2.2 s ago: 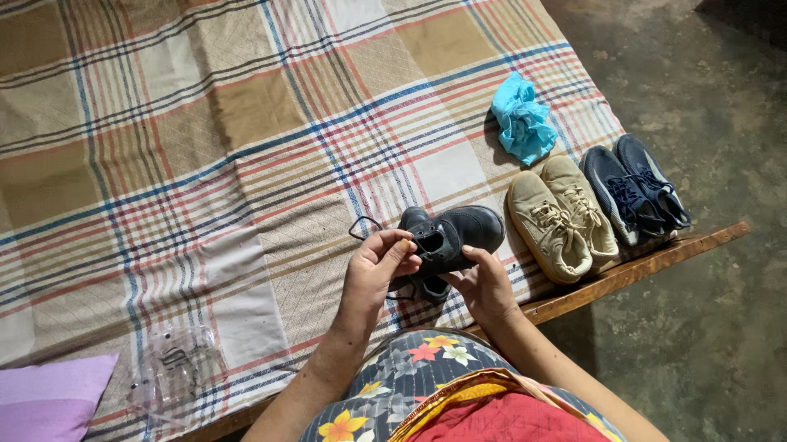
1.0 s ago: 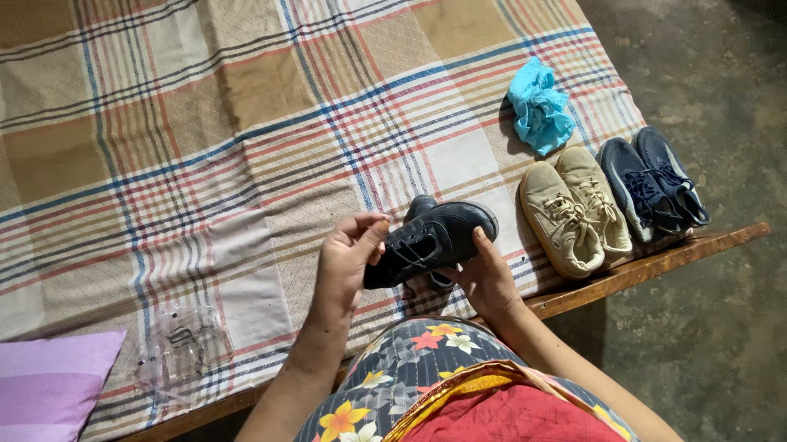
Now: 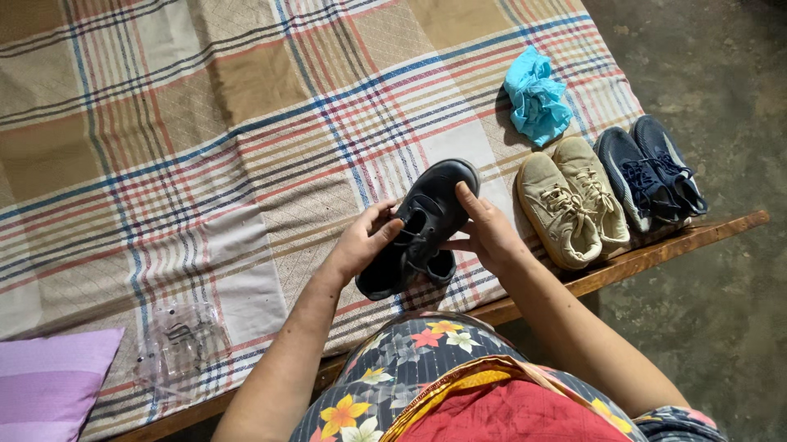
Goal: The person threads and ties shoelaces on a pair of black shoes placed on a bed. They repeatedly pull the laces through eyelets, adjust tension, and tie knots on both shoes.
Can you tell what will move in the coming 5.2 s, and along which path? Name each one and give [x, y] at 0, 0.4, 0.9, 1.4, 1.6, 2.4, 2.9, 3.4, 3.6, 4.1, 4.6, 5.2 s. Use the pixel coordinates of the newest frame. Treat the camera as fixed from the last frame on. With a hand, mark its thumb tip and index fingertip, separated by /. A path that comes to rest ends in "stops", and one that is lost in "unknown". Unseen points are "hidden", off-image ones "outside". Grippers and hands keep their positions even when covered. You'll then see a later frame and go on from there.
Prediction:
black leather shoe: [418, 228] [416, 235] [367, 209] [363, 208] [364, 208] [409, 219] [416, 217] [414, 212] [412, 218] [409, 225] [410, 227] [404, 234]
black shoelace: [418, 233] [421, 244] [381, 221] [388, 232] [391, 220] [416, 219] [414, 221] [413, 222] [409, 223] [408, 226] [409, 227] [403, 235]
left hand: [401, 224]/[394, 201] [401, 227]/[408, 216] [338, 196]/[372, 194] [341, 202]/[362, 200] [342, 203]/[361, 199] [377, 225]/[372, 208] [402, 242]/[392, 238] [411, 247]/[411, 245] [391, 230]/[390, 224] [393, 238]/[386, 238] [394, 236]/[389, 232] [389, 233]/[391, 232]
right hand: [464, 188]/[443, 198] [459, 184]/[440, 195] [433, 226]/[410, 221] [428, 280]/[421, 277] [436, 254]/[429, 262] [430, 271]/[418, 237] [428, 269]/[422, 239] [429, 269]/[424, 232] [423, 272]/[420, 236] [423, 274]/[421, 240] [423, 275]/[418, 242] [434, 256]/[423, 237]

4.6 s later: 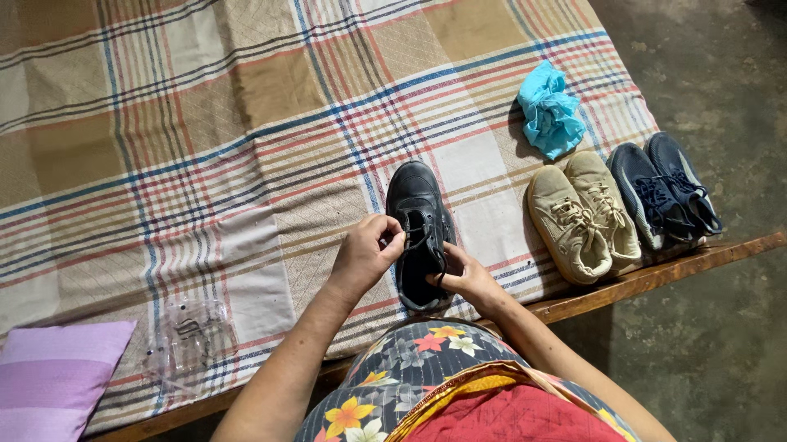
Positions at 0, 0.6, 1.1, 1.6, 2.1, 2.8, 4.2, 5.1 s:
black leather shoe: [418, 231] [412, 238] [413, 233] [412, 235] [410, 237] [407, 190] [424, 219] [400, 229]
black shoelace: [417, 231] [411, 238] [413, 234] [412, 240] [409, 238] [402, 183] [428, 235] [424, 251]
left hand: [402, 239]/[397, 235] [397, 236]/[399, 235] [402, 245]/[397, 240] [384, 235]/[391, 240] [383, 225]/[387, 231] [385, 153]/[384, 158] [450, 295]/[442, 286] [419, 240]/[414, 229]
right hand: [430, 279]/[426, 246] [441, 260]/[431, 241] [432, 281]/[436, 241] [441, 284]/[428, 243] [436, 284]/[428, 241] [429, 234]/[412, 204] [421, 276]/[436, 232] [415, 294]/[407, 249]

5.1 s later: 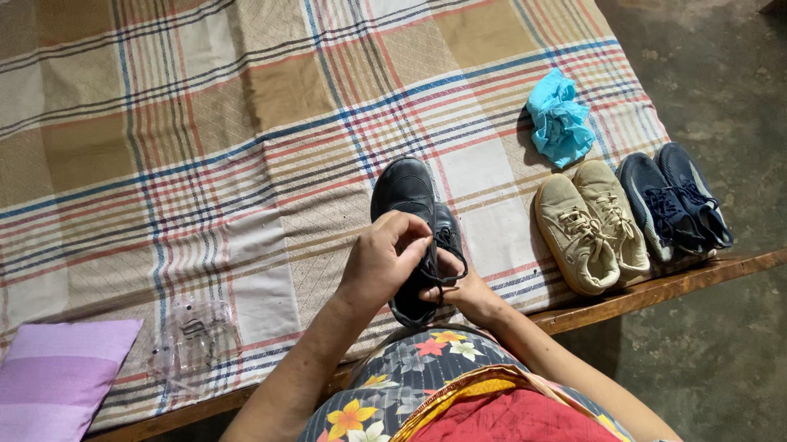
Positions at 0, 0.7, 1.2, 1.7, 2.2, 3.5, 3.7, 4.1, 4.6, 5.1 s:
black leather shoe: [408, 233] [395, 253] [398, 255] [398, 252] [398, 253] [407, 253] stops
black shoelace: [433, 255] [421, 256] [410, 257] [419, 249] [528, 208] [420, 248] stops
left hand: [428, 245]/[423, 233] [342, 205]/[386, 201] [344, 208]/[389, 202] [345, 208]/[386, 201] [343, 207]/[388, 201] [383, 224]/[386, 215] stops
right hand: [423, 298]/[415, 254] [453, 275]/[441, 246] [427, 257]/[429, 246] [457, 242]/[456, 226] [726, 194]/[750, 171] [423, 245]/[416, 243] [422, 250]/[415, 248] [419, 245]/[412, 241] stops

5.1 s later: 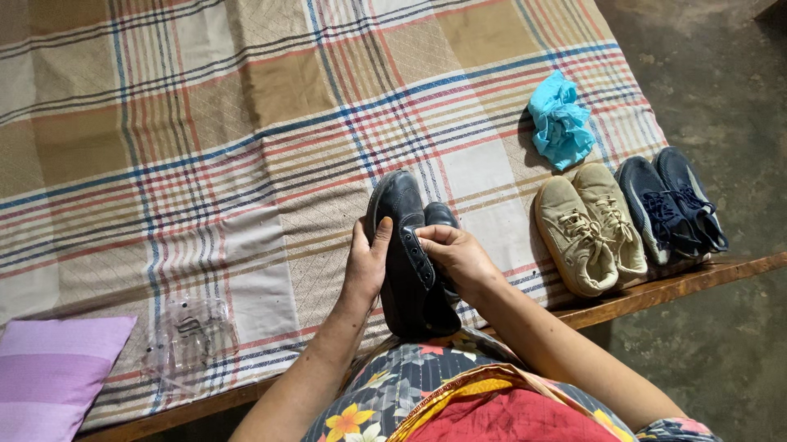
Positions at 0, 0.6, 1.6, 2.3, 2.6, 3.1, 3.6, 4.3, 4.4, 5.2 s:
black leather shoe: [408, 254] [408, 254] [409, 252] [402, 255] [408, 256] [412, 255] [433, 272] [472, 287] [466, 294] [462, 294]
black shoelace: [418, 247] [416, 243] [414, 237] [439, 199] [416, 232] [423, 237] [447, 246] [473, 262] [474, 265] [481, 284]
left hand: [386, 219]/[383, 216] [386, 219]/[383, 218] [387, 218]/[388, 218] [369, 219]/[383, 218] [375, 217]/[391, 212] [375, 218]/[397, 211] [398, 231]/[407, 223] [400, 254]/[405, 252] [396, 252]/[401, 251] [423, 289]/[424, 288]
right hand: [420, 239]/[411, 237] [428, 240]/[415, 237] [416, 239]/[415, 230] [483, 201]/[495, 179] [425, 199]/[426, 183] [464, 259]/[435, 266] [452, 314]/[432, 273] [485, 337]/[466, 286] [488, 343]/[468, 284] [480, 338]/[471, 292]

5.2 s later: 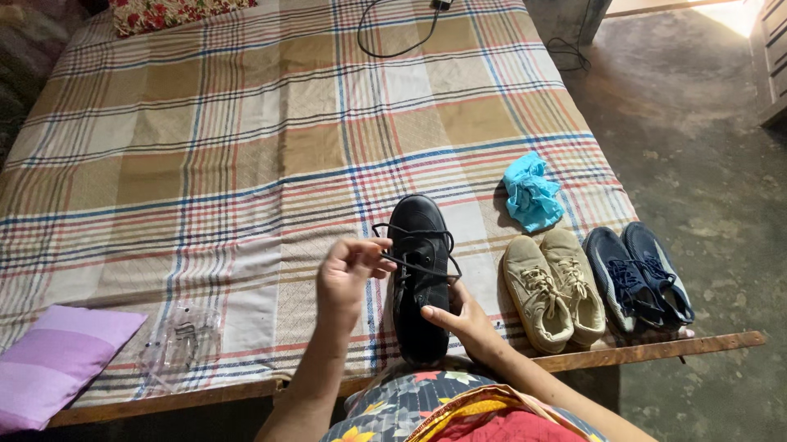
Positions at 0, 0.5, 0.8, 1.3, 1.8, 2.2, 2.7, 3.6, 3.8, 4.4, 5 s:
black leather shoe: [419, 276] [428, 272] [421, 272] [416, 270] [407, 268] [403, 263] [403, 262] [388, 253] [388, 253] [392, 240] [372, 231]
black leather shoe: [441, 262] [441, 262] [441, 262] [441, 262] [441, 262] [441, 262] [441, 262] [438, 256] [443, 258] [432, 232] [432, 232]
black shoelace: [416, 250] [324, 243] [371, 276] [406, 260] [407, 265] [406, 261] [404, 260] [391, 253] [391, 252] [395, 237] [376, 228]
left hand: [369, 248]/[372, 249] [158, 229]/[149, 222] [324, 234]/[325, 228] [379, 232]/[382, 227] [401, 244]/[389, 234] [401, 253]/[388, 235] [400, 252]/[387, 237] [382, 240]/[363, 231] [382, 238]/[367, 228] [383, 225]/[374, 211] [361, 218]/[355, 209]
right hand: [427, 310]/[431, 279] [436, 300]/[438, 270] [431, 301]/[431, 275] [428, 296]/[426, 269] [407, 284]/[429, 245] [410, 270]/[427, 249] [406, 269]/[424, 253] [453, 281]/[461, 273] [462, 279]/[467, 271] [412, 237]/[412, 231] [387, 253]/[395, 221]

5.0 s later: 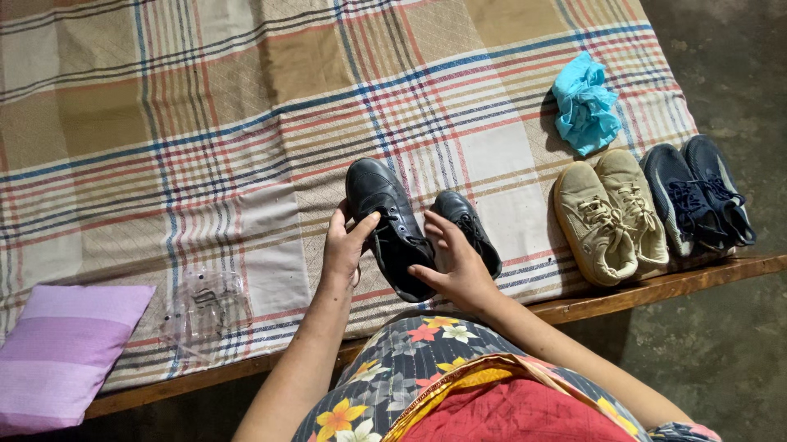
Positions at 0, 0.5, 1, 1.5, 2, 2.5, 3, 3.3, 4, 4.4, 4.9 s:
black leather shoe: [389, 228] [409, 239] [416, 242] [417, 242] [421, 240] [424, 240] [427, 239] [431, 238] [431, 247] [434, 228] [448, 217]
black shoelace: [393, 225] [406, 228] [419, 232] [420, 238] [422, 236] [411, 233] [420, 229] [425, 226] [430, 235] [435, 218] [432, 213]
left hand: [374, 217]/[362, 198] [400, 222]/[379, 204] [408, 226]/[387, 203] [408, 227]/[378, 203] [408, 221]/[388, 202] [385, 217]/[384, 207] [394, 232]/[394, 229] [418, 253]/[408, 244] [418, 257]/[417, 245] [429, 239]/[422, 226] [447, 277]/[445, 263]
right hand: [416, 267]/[422, 222] [419, 267]/[409, 259] [424, 264]/[420, 252] [453, 247]/[451, 227] [433, 262]/[442, 234] [437, 271]/[444, 233] [441, 268]/[447, 234] [444, 264]/[452, 234] [438, 270]/[449, 243] [443, 248]/[456, 223] [456, 235]/[468, 215]

